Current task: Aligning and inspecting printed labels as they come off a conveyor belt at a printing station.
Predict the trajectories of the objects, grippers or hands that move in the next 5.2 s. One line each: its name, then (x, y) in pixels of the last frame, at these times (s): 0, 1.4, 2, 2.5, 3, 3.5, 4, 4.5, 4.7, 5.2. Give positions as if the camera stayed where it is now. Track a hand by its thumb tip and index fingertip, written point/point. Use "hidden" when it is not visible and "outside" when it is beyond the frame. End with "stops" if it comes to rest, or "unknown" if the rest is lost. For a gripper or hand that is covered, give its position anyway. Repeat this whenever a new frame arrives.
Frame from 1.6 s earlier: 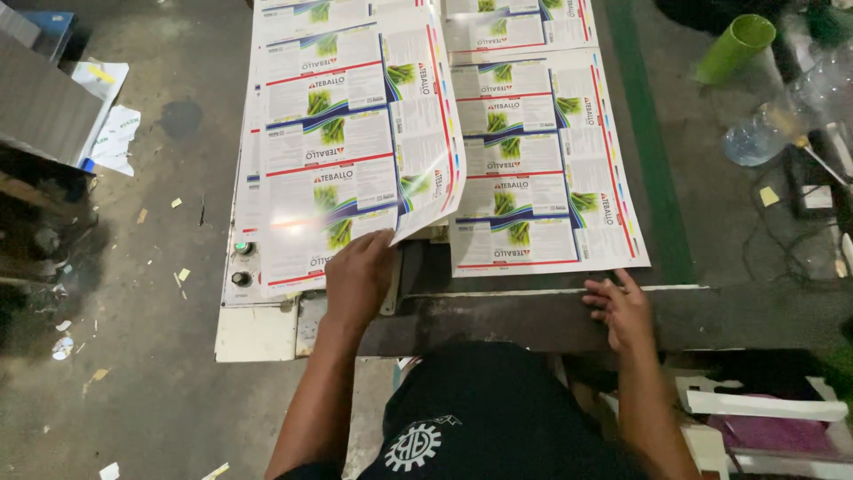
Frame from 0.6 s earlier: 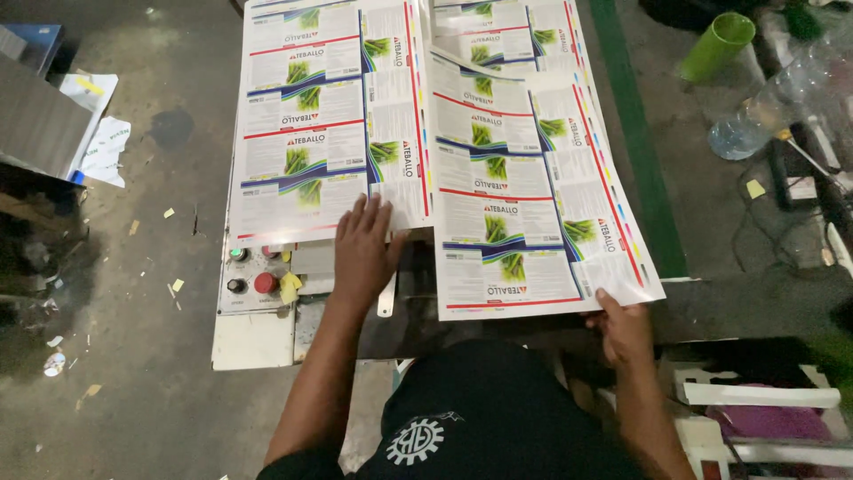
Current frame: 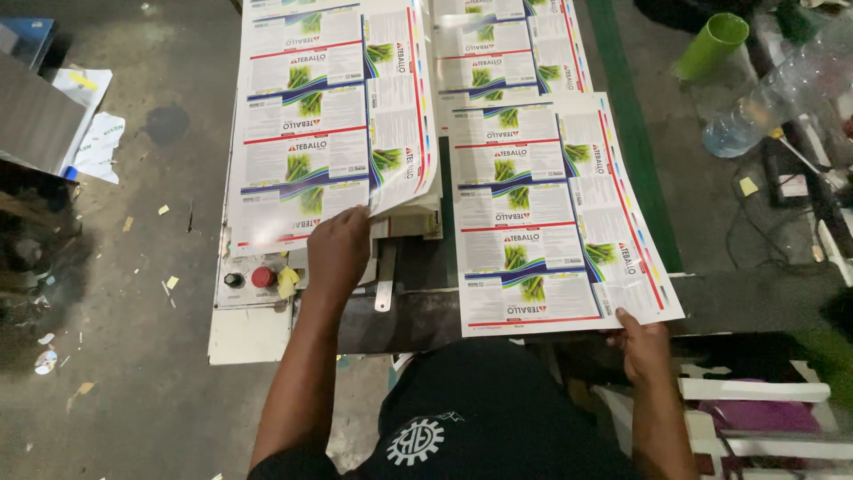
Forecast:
printed label sheet: (557, 207) (513, 24) (513, 24) (513, 24) (513, 24) (513, 24) (513, 24) (513, 24) (513, 24) hidden
printed label sheet: (333, 127) (378, 162) (480, 183) (545, 204) (551, 208) (552, 190) (579, 108) (597, 49) stops
printed label sheet: hidden (264, 175) (264, 175) (333, 130) (337, 130) (339, 134) (355, 138) (396, 143) (438, 157) (489, 193)
left hand: (368, 223)/(367, 212) (457, 277)/(462, 255) (447, 271)/(440, 244) (378, 240)/(378, 224) (369, 224)/(365, 219) (369, 229)/(364, 222) (378, 252)/(373, 241) (425, 268)/(423, 253) (485, 280)/(484, 261) (436, 247)/(428, 223)
right hand: (619, 312)/(622, 300) (545, 287)/(540, 271) (581, 278)/(579, 270) (617, 302)/(615, 294) (618, 309)/(616, 302) (602, 291)/(598, 283) (581, 211)/(575, 207) (561, 233)/(552, 227) (518, 269)/(506, 259) (579, 270)/(571, 264)

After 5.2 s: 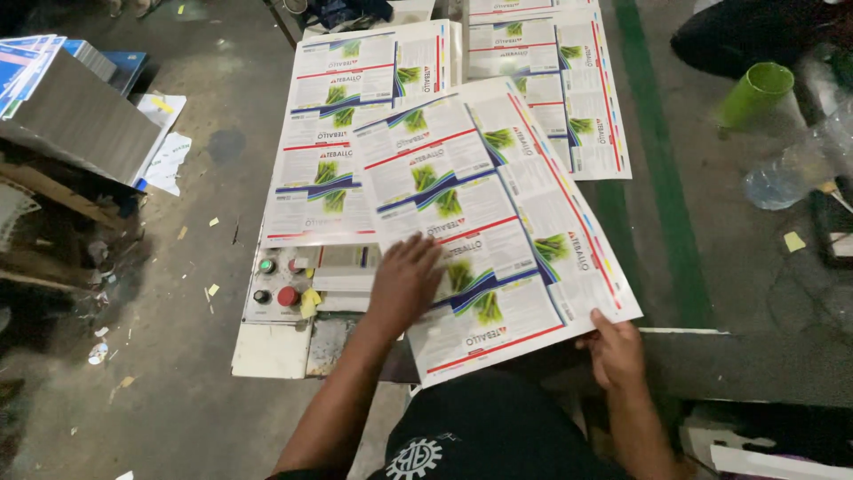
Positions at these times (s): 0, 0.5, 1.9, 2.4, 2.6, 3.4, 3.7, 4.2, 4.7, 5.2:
printed label sheet: (486, 227) (549, 238) (489, 68) stops
printed label sheet: (346, 133) (346, 133) (366, 195) (442, 203) (493, 214) (544, 241) (535, 218) (510, 68) stops
printed label sheet: hidden hidden (292, 143) (292, 143) (292, 143) (330, 150) (341, 156) (338, 166) (427, 202) (539, 215)
left hand: (444, 274)/(439, 250) (389, 259)/(381, 229) (419, 305)/(422, 289) (472, 312)/(474, 294) (420, 257)/(413, 236) (368, 238)/(365, 233) (370, 249)/(367, 245) (391, 275)/(387, 262) (486, 319)/(483, 297) (401, 255)/(371, 215)
right hand: (592, 312)/(585, 305) (646, 354)/(648, 343) (554, 307)/(552, 293) (554, 302)/(550, 296) (595, 313)/(593, 304) (640, 356)/(638, 349) (616, 326)/(613, 319) (590, 302)/(591, 289) (537, 297)/(533, 285) (625, 324)/(631, 303)

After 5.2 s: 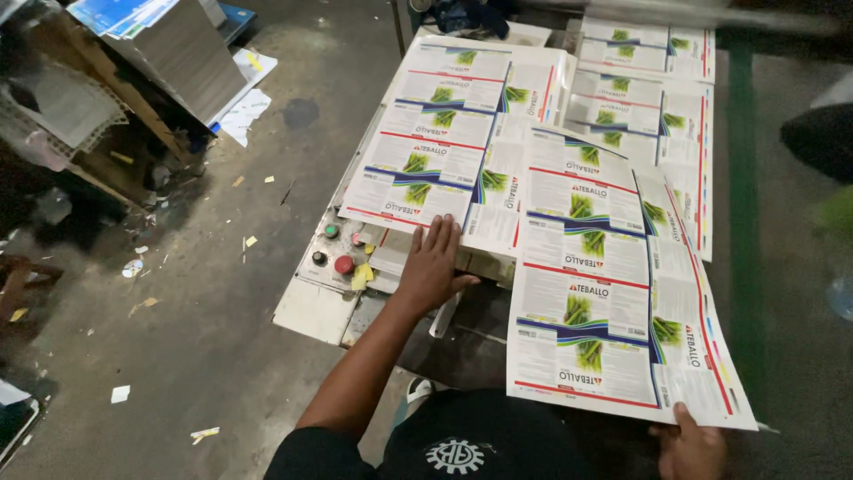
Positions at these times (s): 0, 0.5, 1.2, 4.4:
printed label sheet: (620, 273) (635, 311) (637, 263) (650, 152)
left hand: (473, 273)/(456, 227) (452, 248)/(454, 235) (404, 245)/(399, 232) (436, 261)/(429, 233)
right hand: (677, 407)/(686, 387) (684, 445)/(688, 436) (664, 382)/(660, 374) unknown

